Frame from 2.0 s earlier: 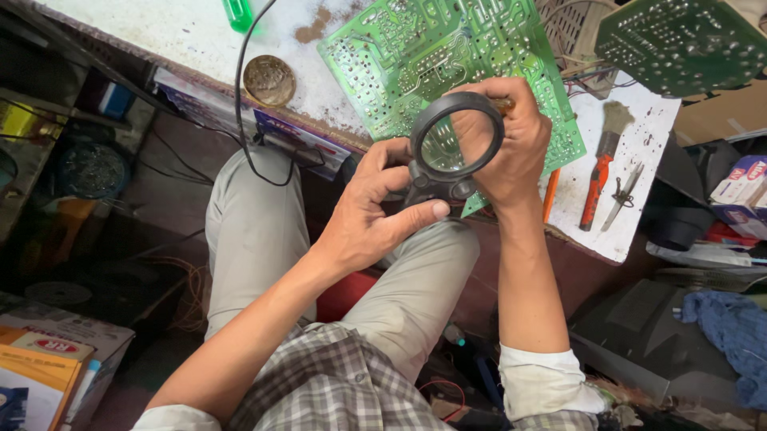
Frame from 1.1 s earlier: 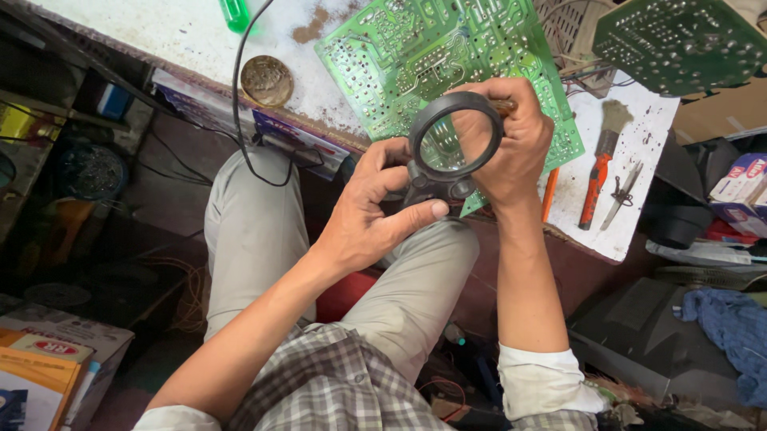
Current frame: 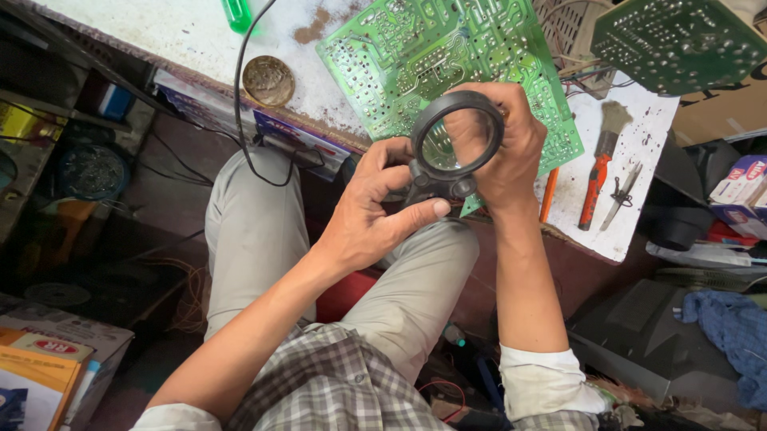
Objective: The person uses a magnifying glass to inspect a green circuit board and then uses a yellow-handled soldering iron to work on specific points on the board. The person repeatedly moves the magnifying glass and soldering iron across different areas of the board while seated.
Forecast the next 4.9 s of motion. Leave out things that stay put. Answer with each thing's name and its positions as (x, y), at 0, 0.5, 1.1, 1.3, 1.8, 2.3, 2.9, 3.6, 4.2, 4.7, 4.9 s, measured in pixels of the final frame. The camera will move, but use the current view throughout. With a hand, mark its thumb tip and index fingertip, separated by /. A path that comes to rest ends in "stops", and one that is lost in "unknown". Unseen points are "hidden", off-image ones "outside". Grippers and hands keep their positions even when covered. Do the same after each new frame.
black magnifying glass: (446, 160) (446, 161) (448, 161) (448, 163) (449, 163) (448, 162) (450, 162) (460, 172) (454, 170) (447, 166) (447, 165)
small yellow-handled screwdriver: (499, 110) (500, 110) (503, 106) (510, 117) (493, 160) (493, 159) (507, 165) (570, 198) (552, 212) hidden hidden
orange toothbrush: (549, 192) (549, 192) (549, 192) (549, 192) (549, 192) (549, 192) (555, 181) (559, 174) (549, 177) (492, 128) (479, 139)
right hand: (450, 104)/(468, 96) (454, 103)/(474, 94) (458, 102)/(477, 93) (475, 104)/(492, 102) (471, 128)/(488, 152) (465, 117)/(481, 143) (478, 130)/(493, 139) (556, 189)/(570, 187) (539, 195)/(547, 173) (493, 144)/(498, 142) (488, 148)/(497, 155)

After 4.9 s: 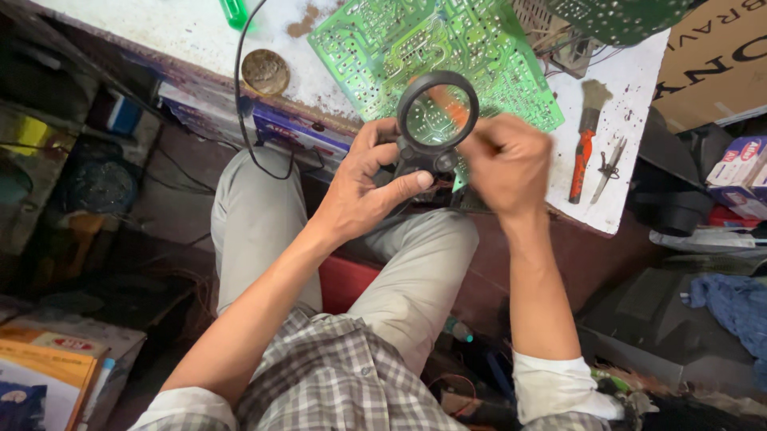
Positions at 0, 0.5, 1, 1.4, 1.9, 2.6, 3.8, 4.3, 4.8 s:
small yellow-handled screwdriver: hidden hidden (584, 174) (613, 151) (478, 135) (461, 131) stops
orange toothbrush: (455, 111) (463, 115) (544, 148) stops
right hand: (467, 122)/(477, 129) (488, 135)/(497, 145) (578, 157)/(573, 163) (629, 155)/(596, 148) (457, 114)/(469, 112) (439, 122)/(453, 109) (438, 116)/(452, 103) stops

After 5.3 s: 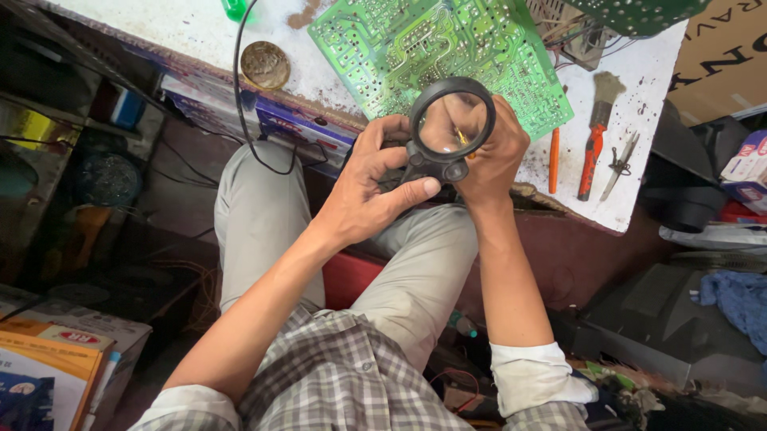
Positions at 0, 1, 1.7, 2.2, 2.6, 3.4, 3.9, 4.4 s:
small yellow-handled screwdriver: (460, 135) (466, 132) (553, 167) (564, 162) (610, 171) (606, 171) (603, 171) (634, 150)
orange toothbrush: (555, 151) (555, 151) (544, 142) (539, 138) (630, 126) (455, 132) (599, 122) (564, 130)
right hand: (439, 122)/(457, 107) (445, 118)/(460, 105) (539, 139)/(559, 141) (547, 146)/(551, 145) (601, 143)/(606, 152) (480, 140)/(483, 141) (595, 147)/(599, 148) (627, 152)/(618, 147)

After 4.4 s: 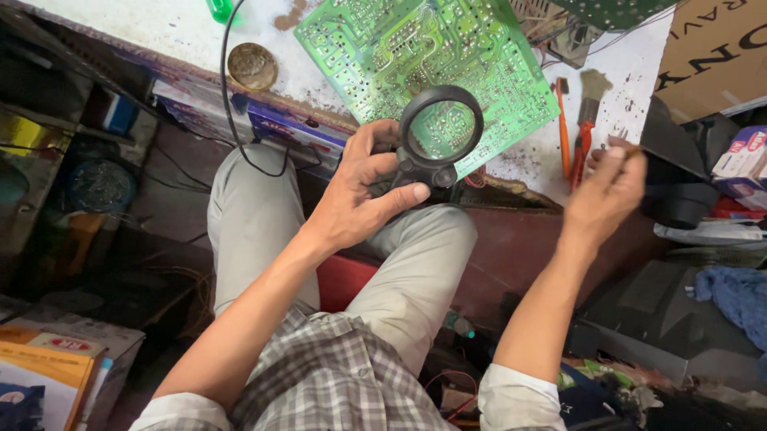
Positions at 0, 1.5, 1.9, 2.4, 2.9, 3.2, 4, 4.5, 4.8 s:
small yellow-handled screwdriver: (623, 152) (442, 143) (443, 141) (442, 139) (440, 142) (438, 142) (442, 142) stops
right hand: (617, 153)/(608, 148) (418, 129)/(432, 118) stops

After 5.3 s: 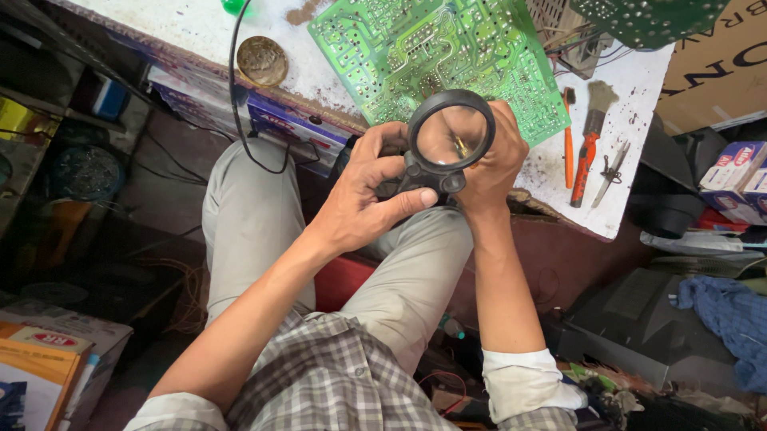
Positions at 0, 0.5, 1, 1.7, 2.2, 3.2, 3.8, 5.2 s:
black magnifying glass: (437, 159) (434, 156) (431, 156) (432, 150) (433, 153) (442, 149) (449, 148) (449, 148)
small yellow-handled screwdriver: (457, 142) (641, 173) (587, 149) (591, 179) (480, 161) (571, 166) (599, 146) (512, 127)
orange toothbrush: (568, 139) (568, 139) (566, 127) (586, 130) (443, 119) (566, 130) hidden (541, 175)
left hand: (431, 204)/(428, 176) (427, 202)/(424, 172) (426, 201)/(425, 170) (425, 198)/(424, 166) (426, 198)/(425, 168) (434, 196)/(426, 170) (439, 199)/(435, 170) (441, 200)/(439, 164)
right hand: (437, 133)/(449, 116) (618, 145)/(616, 147) (577, 142)/(582, 134) (572, 155)/(586, 145) (454, 145)/(456, 127) (565, 147)/(557, 155) (601, 137)/(577, 135) (478, 100)/(487, 104)

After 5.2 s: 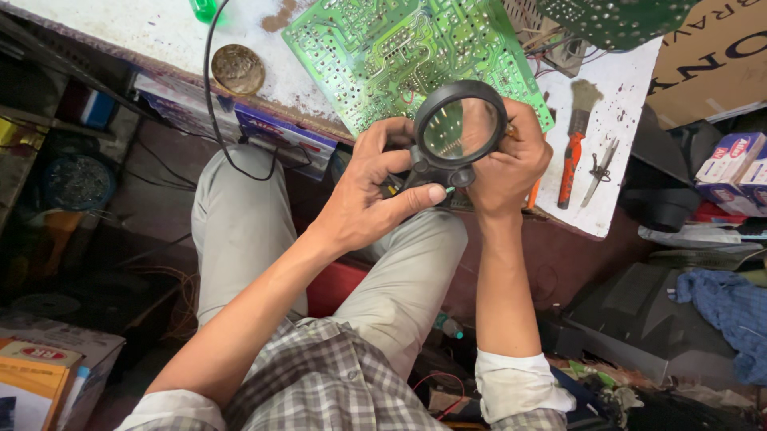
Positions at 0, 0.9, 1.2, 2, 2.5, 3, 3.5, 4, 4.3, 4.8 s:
black magnifying glass: (446, 151) (445, 148) (448, 148) (407, 166) (195, 248) (179, 259) (165, 244) (132, 228) (142, 213) (209, 185)
small yellow-handled screwdriver: (508, 129) (570, 134) (589, 130) hidden hidden hidden hidden hidden hidden hidden
yellow-handled soldering iron: hidden hidden hidden hidden outside outside outside (367, 137) (340, 150) (405, 172)
left hand: (439, 202)/(436, 167) (439, 201)/(437, 168) (444, 199)/(438, 168) (396, 211)/(400, 181) (211, 260)/(227, 250) (192, 269)/(207, 256) (180, 261)/(195, 248) (150, 244)/(168, 238) (158, 234)/(174, 227) (224, 211)/(234, 200)
right hand: (474, 103)/(483, 107) (548, 126)/(576, 116) (574, 144)/(581, 137) (589, 143)/(591, 137) (173, 96)/(116, 32) (132, 43)/(121, 10) outside (381, 107)/(389, 122) (359, 132)/(365, 147) (416, 162)/(411, 146)

